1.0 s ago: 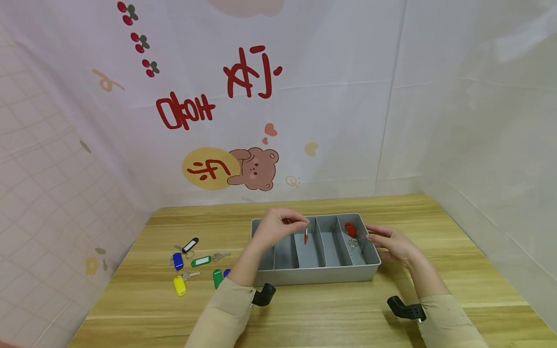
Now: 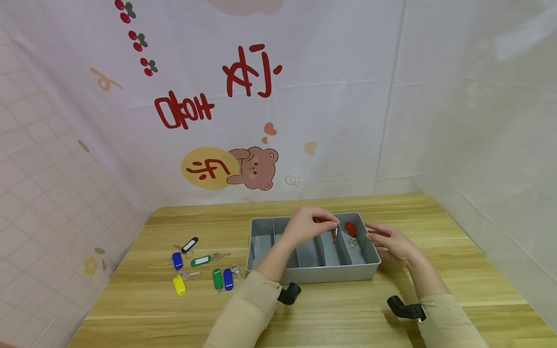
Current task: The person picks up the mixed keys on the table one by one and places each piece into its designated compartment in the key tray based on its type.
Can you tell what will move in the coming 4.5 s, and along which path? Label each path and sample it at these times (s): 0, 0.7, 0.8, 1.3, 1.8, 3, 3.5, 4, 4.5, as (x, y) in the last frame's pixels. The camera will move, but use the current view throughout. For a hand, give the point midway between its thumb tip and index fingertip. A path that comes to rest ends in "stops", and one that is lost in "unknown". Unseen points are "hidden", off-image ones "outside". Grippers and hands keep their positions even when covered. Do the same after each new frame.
key with red tag: (335, 234) (354, 230) (355, 230) (357, 232) (357, 234) (354, 252) stops
left hand: (339, 225) (358, 217) (359, 218) (362, 221) (363, 223) (361, 220) (359, 224) (354, 225) (349, 229)

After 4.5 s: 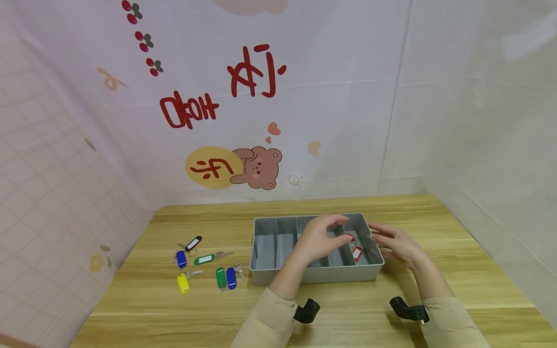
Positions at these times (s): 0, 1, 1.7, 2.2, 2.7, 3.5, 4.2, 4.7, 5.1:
left hand: (352, 229) (320, 224) (284, 224) (265, 224) (248, 228) (218, 231) (192, 236) (179, 238) (176, 243)

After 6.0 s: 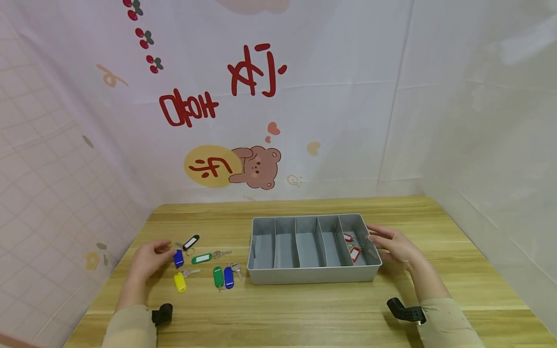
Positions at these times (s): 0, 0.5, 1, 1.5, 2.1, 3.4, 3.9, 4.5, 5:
key with blue tag: (178, 258) (178, 258) (178, 258) (179, 259) (180, 259) (185, 248) (189, 242) (196, 238) (206, 236)
left hand: (171, 248) (171, 251) (171, 252) (172, 253) (171, 254) (177, 239) (182, 233) (188, 230) (198, 227)

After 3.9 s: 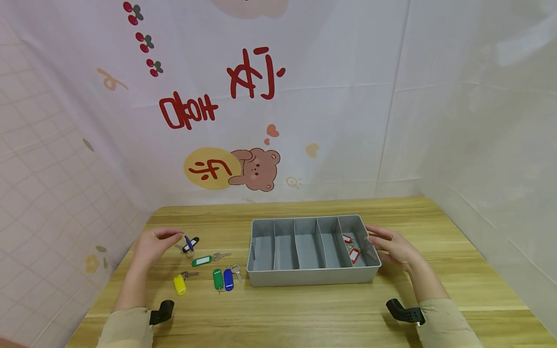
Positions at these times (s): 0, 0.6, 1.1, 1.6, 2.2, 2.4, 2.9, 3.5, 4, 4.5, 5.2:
key with blue tag: (189, 244) (195, 240) (205, 238) (218, 236) (237, 233) (243, 233) (262, 233) (281, 232) (298, 230) (316, 231) (334, 229)
left hand: (181, 235) (188, 232) (197, 229) (211, 226) (230, 223) (238, 223) (258, 223) (278, 221) (297, 219) (315, 221) (335, 218)

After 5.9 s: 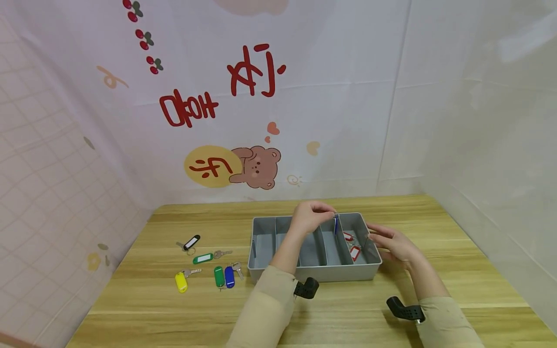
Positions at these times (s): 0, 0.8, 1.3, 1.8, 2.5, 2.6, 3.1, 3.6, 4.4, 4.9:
key with blue tag: (336, 225) (334, 227) (333, 231) (332, 235) (329, 239) stops
left hand: (336, 213) (335, 217) (334, 220) (332, 221) (332, 218) (332, 219) (335, 224) (332, 230) (310, 233) (291, 231)

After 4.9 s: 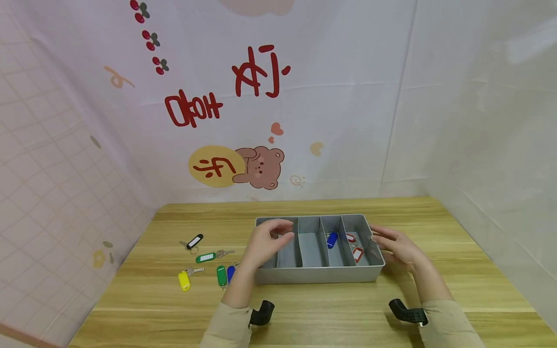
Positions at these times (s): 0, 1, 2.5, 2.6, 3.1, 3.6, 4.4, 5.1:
left hand: (294, 232) (259, 227) (238, 247) (237, 249) (236, 257) (236, 261) (235, 264) (233, 266)

